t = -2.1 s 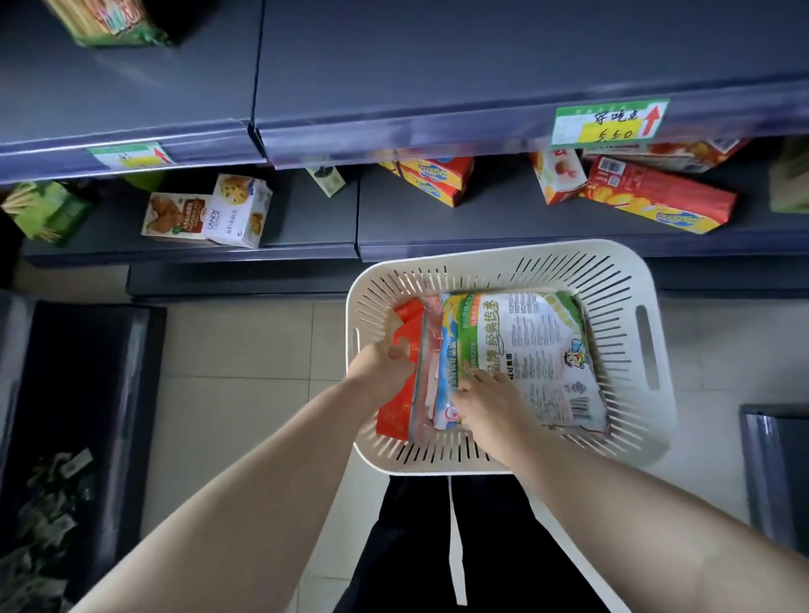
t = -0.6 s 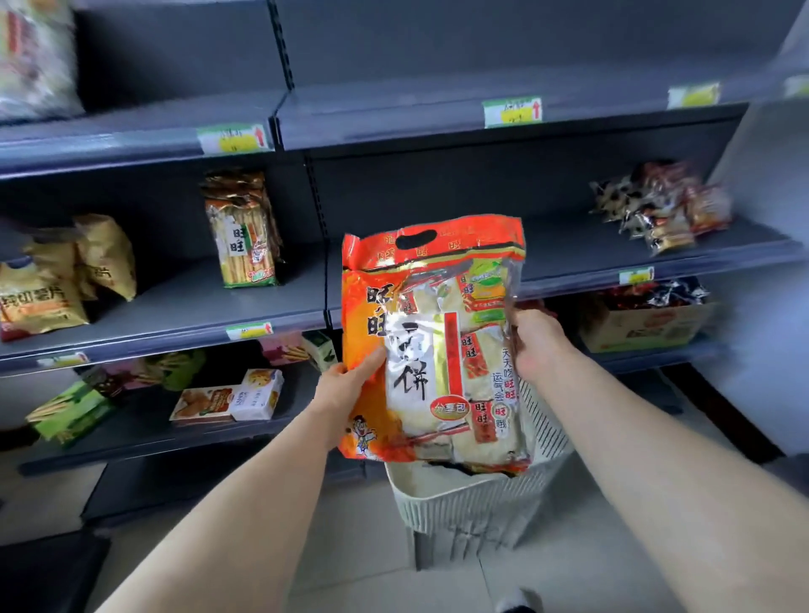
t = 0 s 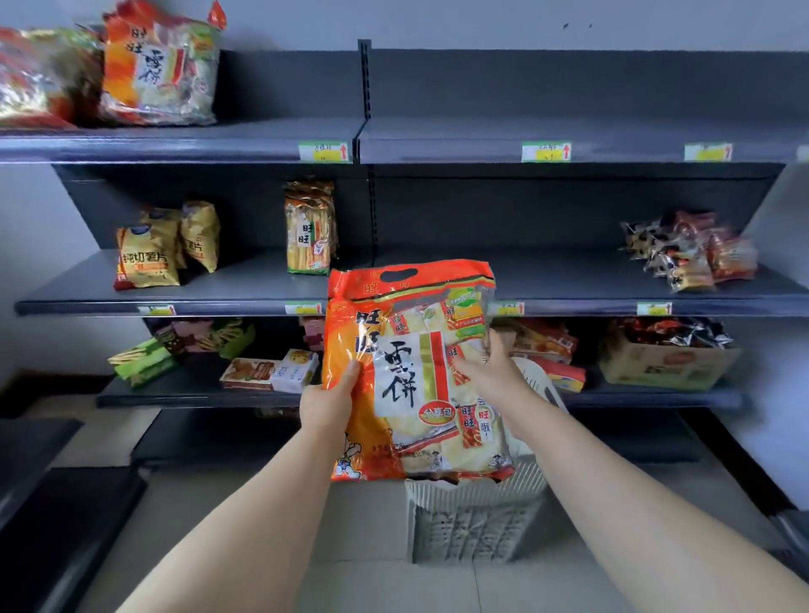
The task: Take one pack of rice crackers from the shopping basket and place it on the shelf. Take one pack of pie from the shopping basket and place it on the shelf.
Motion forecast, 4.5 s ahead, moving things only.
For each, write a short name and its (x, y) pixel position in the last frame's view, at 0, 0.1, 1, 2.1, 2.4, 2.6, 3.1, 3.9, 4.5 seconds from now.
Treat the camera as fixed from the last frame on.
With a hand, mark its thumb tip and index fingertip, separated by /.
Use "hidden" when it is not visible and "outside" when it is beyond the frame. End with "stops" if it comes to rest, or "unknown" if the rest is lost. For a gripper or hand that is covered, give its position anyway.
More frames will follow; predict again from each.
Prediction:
orange rice cracker bag: (415, 373) (411, 392) (147, 217) (82, 2) (103, 47) (110, 69) (94, 73) hidden hidden
white plastic basket: (506, 461) (506, 461) (506, 461) (506, 461) (506, 461) (506, 461) (506, 461) (506, 461) (473, 436)
left hand: (357, 357)/(347, 388) (352, 374)/(339, 401) (88, 234)/(54, 237) (49, 50)/(6, 18) (81, 77)/(54, 58) (86, 87)/(58, 59) (169, 110)/(170, 77) (386, 359)/(394, 335) (418, 382)/(410, 368)
right hand: (452, 352)/(478, 330) (451, 404)/(496, 342) (206, 256)/(263, 169) (143, 80)/(158, 10) (141, 100)/(157, 40) (132, 89)/(169, 60) (185, 125)/(204, 95) (463, 382)/(491, 373) (517, 414)/(538, 405)

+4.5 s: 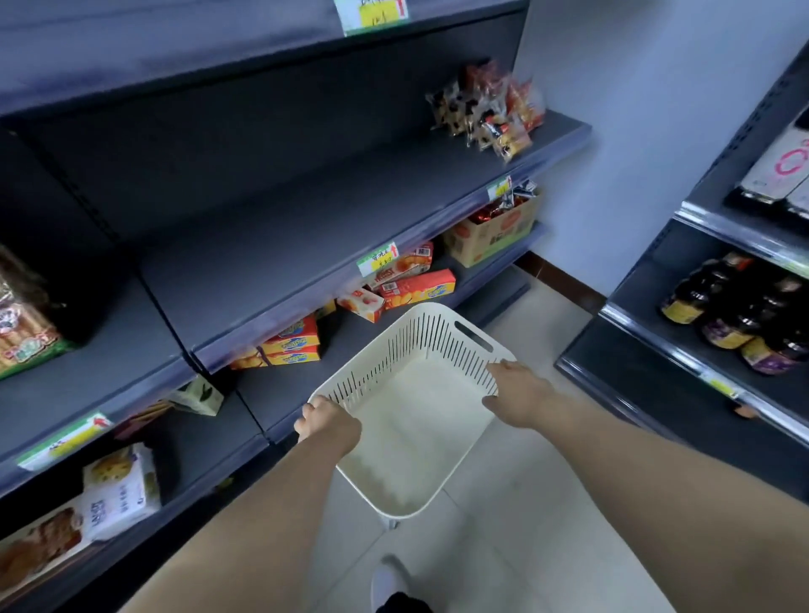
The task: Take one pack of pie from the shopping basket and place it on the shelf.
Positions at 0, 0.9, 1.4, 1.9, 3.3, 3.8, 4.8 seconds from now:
white plastic basket: (411, 411) (410, 413) (386, 443) outside outside outside outside
left hand: (345, 423)/(317, 407) (404, 438)/(368, 427) (417, 541)/(383, 570) outside outside outside unknown
right hand: (483, 394)/(488, 364) (481, 345)/(474, 341) (476, 401)/(467, 398) outside outside outside unknown

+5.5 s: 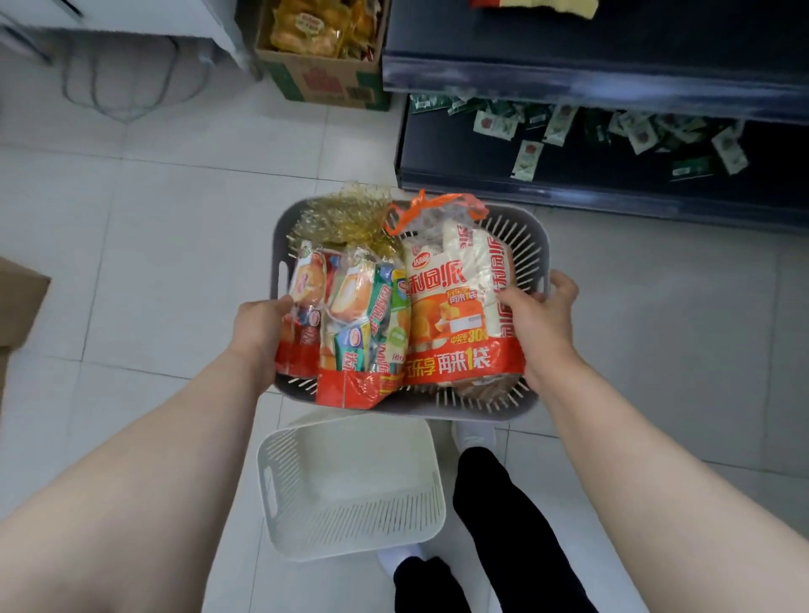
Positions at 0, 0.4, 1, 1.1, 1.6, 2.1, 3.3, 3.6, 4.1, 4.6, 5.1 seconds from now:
gray plastic basket: (411, 307) (444, 401) outside outside outside outside outside stops
left hand: (291, 298)/(295, 311) (303, 404)/(314, 412) outside outside outside unknown
right hand: (494, 287)/(540, 274) (575, 419)/(628, 395) outside outside unknown

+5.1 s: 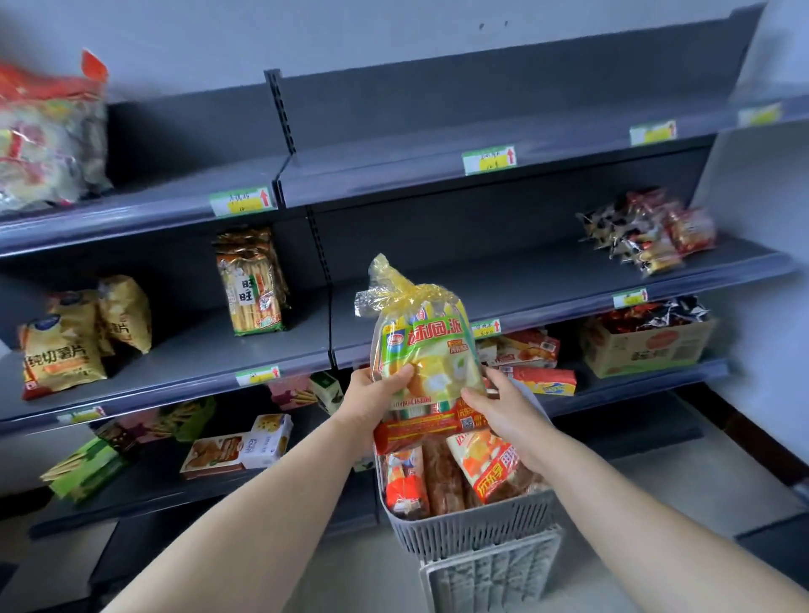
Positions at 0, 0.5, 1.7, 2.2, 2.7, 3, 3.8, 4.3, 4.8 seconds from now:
yellow-green pie bag with gold top: (426, 360) (456, 325) (464, 35) (466, 65) (481, 43) (496, 79) stops
white pie bag with orange handle: (490, 458) (490, 458) (490, 458) (490, 458) (490, 458) (490, 458) (490, 458) (491, 437) (497, 427)
left hand: (417, 370)/(394, 376) (448, 329)/(418, 332) (455, 70)/(421, 63) (439, 95)/(406, 92) (443, 106)/(438, 95) (431, 132)/(441, 119) (435, 377)/(435, 380) (440, 412)/(432, 416) (439, 432)/(431, 437)
right hand: (461, 382)/(477, 362) (489, 352)/(505, 335) (493, 71)/(503, 59) (466, 101)/(489, 81) (483, 112)/(481, 89) (490, 156)/(482, 136) (510, 403)/(516, 396) (495, 430)/(519, 413) (509, 414)/(520, 399)

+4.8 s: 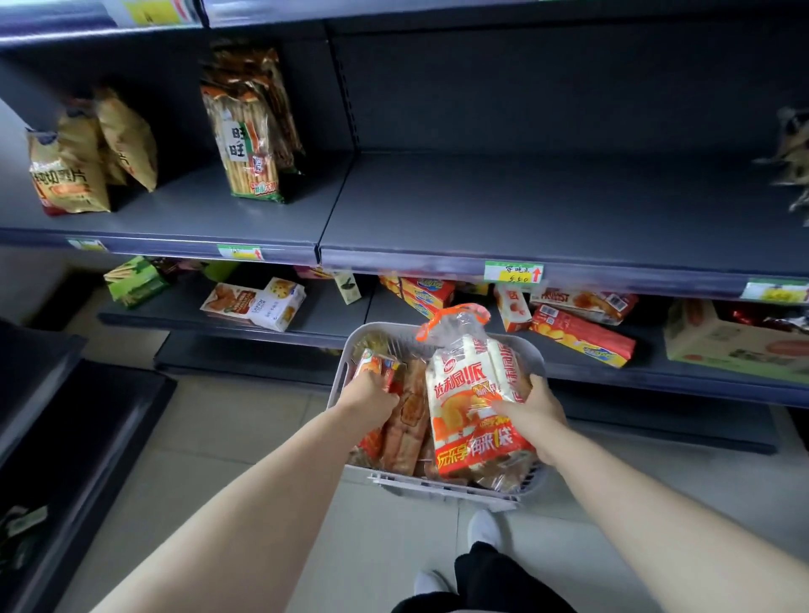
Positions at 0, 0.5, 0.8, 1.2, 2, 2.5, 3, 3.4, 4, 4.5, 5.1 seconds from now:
white pie bag with orange handle: (474, 404) (433, 528) hidden hidden outside outside outside stops
red strawberry pie bag with gold top: (373, 407) (373, 407) (373, 407) (373, 407) (373, 407) (373, 407) (373, 407) (373, 407) (373, 407) (374, 387) (413, 366)
left hand: (389, 396)/(384, 394) (426, 367)/(411, 333) (441, 278)/(417, 216) outside outside outside outside (320, 179)/(316, 138) (376, 401)/(349, 381) (367, 416)/(354, 399) (412, 403)/(363, 352)
right hand: (490, 400)/(519, 381) (519, 375)/(563, 324) (585, 311)/(657, 249) outside outside outside outside (403, 198)/(407, 144) (434, 349)/(432, 325) (456, 371)/(450, 350) (391, 366)/(418, 379)

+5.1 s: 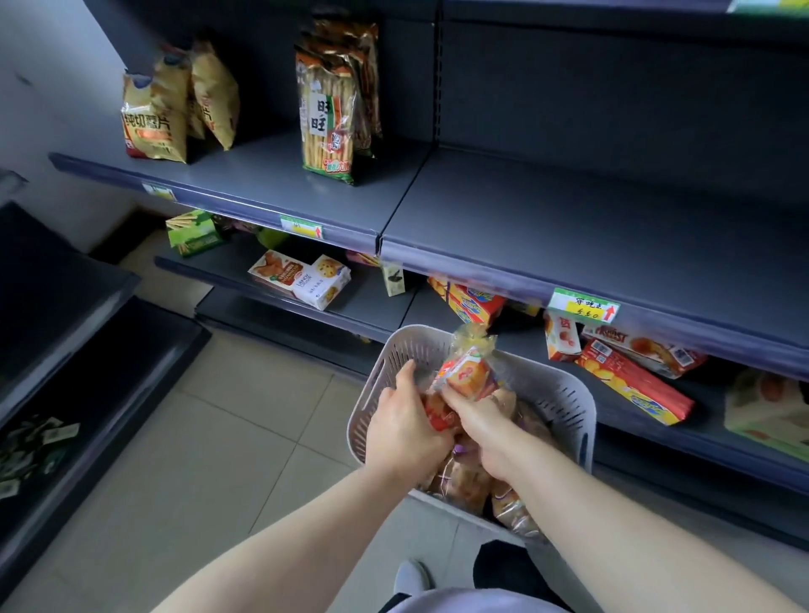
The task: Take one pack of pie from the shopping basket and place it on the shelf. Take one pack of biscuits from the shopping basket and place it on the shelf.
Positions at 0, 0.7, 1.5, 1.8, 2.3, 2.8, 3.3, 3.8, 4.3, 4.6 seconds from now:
red strawberry pie bag with gold top: (458, 383) (467, 429) (579, 314) outside outside outside outside hidden hidden hidden
left hand: (453, 424)/(410, 358) (426, 417)/(429, 432) (495, 311)/(499, 287) outside outside outside (611, 175)/(616, 115) (504, 414)/(491, 420) (553, 498)/(520, 471) (548, 484)/(526, 479)
right hand: (435, 379)/(459, 396) (515, 446)/(498, 439) (627, 385)/(681, 328) outside outside outside (735, 260)/(777, 195) (606, 466)/(597, 438) (610, 497)/(583, 456) (607, 491)/(584, 458)

